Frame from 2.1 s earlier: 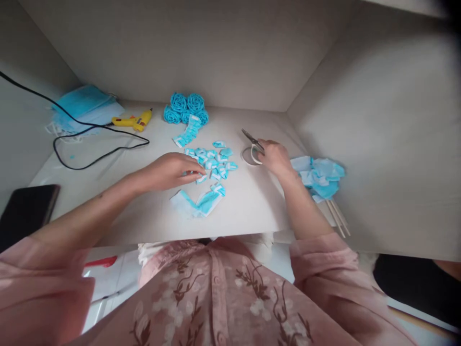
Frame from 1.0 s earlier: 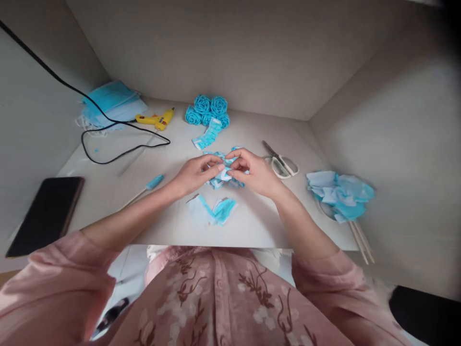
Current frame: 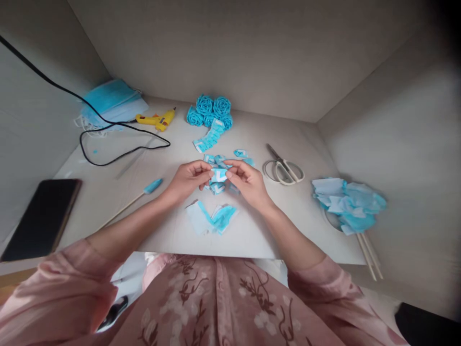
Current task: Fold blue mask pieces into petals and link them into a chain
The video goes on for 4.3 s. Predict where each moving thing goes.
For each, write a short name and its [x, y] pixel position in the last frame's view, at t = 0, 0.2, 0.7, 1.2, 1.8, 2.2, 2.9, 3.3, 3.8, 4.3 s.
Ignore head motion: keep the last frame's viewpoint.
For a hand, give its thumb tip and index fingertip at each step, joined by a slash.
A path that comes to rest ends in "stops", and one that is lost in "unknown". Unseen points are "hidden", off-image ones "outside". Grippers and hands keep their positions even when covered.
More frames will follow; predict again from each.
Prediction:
folded blue mask petal: [219, 175] [205, 160] [190, 163] [188, 167] [191, 160] stops
folded blue mask petal: hidden hidden hidden hidden hidden [220, 152] [223, 157] [232, 143] [235, 157] [235, 157]
blue and white mask square: [224, 218] [224, 218] [224, 218] [224, 218] [224, 218] [224, 218] [224, 218] [224, 218] [216, 225] [233, 207]
pale blue flat mask piece: [200, 217] [200, 217] [200, 217] [200, 217] [200, 217] [200, 217] [200, 217] [200, 217] [197, 217] [217, 203]
left hand: [216, 172]/[211, 173] [200, 159]/[199, 160] [181, 157]/[193, 153] [191, 168]/[191, 165] unknown
right hand: [228, 171]/[224, 163] [242, 159]/[236, 153] [248, 156]/[244, 151] [245, 158]/[241, 153] [237, 159]/[232, 153] [218, 155]/[217, 147] [226, 154]/[220, 153] [234, 142]/[229, 137] [213, 231]/[199, 216] [240, 206]/[229, 196]

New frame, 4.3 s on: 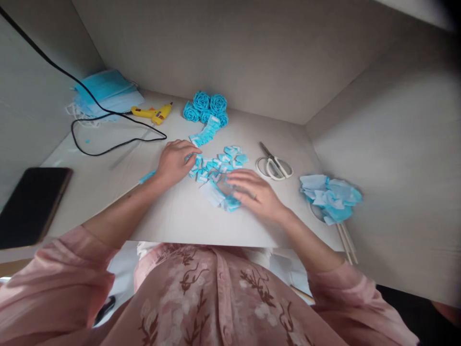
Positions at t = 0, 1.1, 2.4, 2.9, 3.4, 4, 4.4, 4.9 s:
blue and white mask square: [228, 199] [233, 200] [213, 166] [217, 170] [219, 166] [227, 163] stops
pale blue flat mask piece: [212, 194] [218, 201] [212, 189] stops
left hand: [195, 155]/[202, 155] [212, 193]/[223, 202] [214, 165]/[208, 169] [216, 171]/[210, 173] [216, 171]/[213, 164] [214, 168]/[212, 170] [211, 170]/[208, 174] [218, 172]/[213, 174]
right hand: [235, 196]/[225, 188] [240, 207]/[239, 200] [217, 166]/[217, 168] [217, 172]/[215, 167] [220, 169]/[217, 161] [219, 169]/[218, 164] [220, 169]/[217, 161] [217, 173]/[212, 163]

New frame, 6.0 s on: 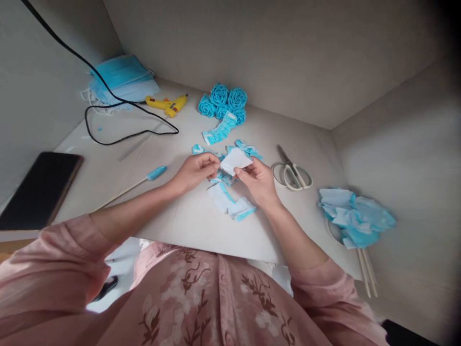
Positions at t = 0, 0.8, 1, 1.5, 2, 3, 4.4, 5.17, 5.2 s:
blue and white mask square: [235, 161] [227, 171] [227, 176] [227, 176] [226, 170] [227, 177] [224, 170] [228, 177] [228, 177]
left hand: [223, 165]/[218, 168] [226, 170]/[216, 178] [224, 171]/[214, 181] [225, 167]/[217, 174] [224, 162]/[218, 163] [229, 170]/[220, 170] [223, 161]/[216, 161] [230, 170]/[219, 169] [229, 170]/[219, 169]
right hand: [234, 169]/[235, 166] [243, 162]/[233, 154] [234, 170]/[228, 160] [234, 169]/[236, 171] [243, 164]/[243, 161] [234, 169]/[236, 177] [229, 174]/[235, 177] [229, 177]/[226, 174] [229, 175]/[229, 174]

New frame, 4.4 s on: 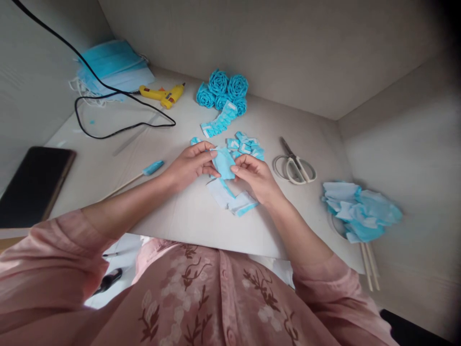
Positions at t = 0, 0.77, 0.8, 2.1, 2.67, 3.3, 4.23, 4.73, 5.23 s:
blue and white mask square: [224, 163] [228, 170] [228, 170] [229, 169] [227, 173] [233, 165] [266, 154] [266, 161] [267, 162]
left hand: [222, 153]/[215, 154] [229, 163]/[218, 162] [229, 163]/[218, 162] [225, 163]/[222, 165] [223, 164]/[221, 168] [221, 156]/[215, 159] [82, 71]/[88, 87] [59, 116]/[60, 113] [63, 123]/[57, 122]
right hand: [229, 168]/[235, 170] [229, 170]/[226, 167] [229, 169]/[228, 167] [234, 159]/[234, 168] [228, 164]/[229, 173] [242, 155]/[241, 167] [277, 143]/[273, 154] [276, 153]/[274, 162] [275, 153]/[275, 162]

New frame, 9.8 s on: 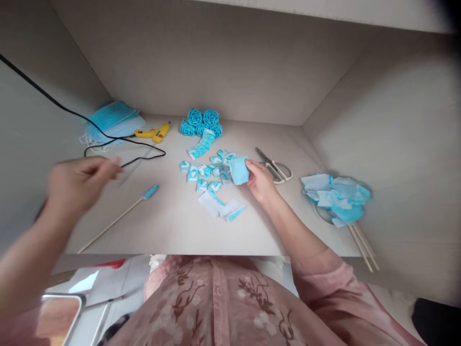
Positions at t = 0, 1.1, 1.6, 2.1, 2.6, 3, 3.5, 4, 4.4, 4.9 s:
blue and white mask square: [239, 171] [215, 175] [218, 179] [218, 180] [219, 185] [215, 180] [223, 169] [209, 176] [213, 179] [219, 174]
left hand: [115, 163]/[115, 173] [213, 172]/[213, 174] [212, 172]/[212, 178] [214, 174]/[214, 178] [212, 173]/[210, 180] [208, 169]/[207, 175] [201, 161]/[206, 173] [210, 173]/[211, 176] [213, 174]/[215, 178] [220, 188]/[221, 181]
right hand: [245, 161]/[245, 166] [217, 176]/[215, 175] [222, 172]/[225, 176] [223, 171]/[221, 175] [222, 172]/[224, 178] [229, 165]/[216, 174] [226, 169]/[229, 172] [216, 183]/[213, 181] [221, 174]/[220, 174] [228, 169]/[228, 172]

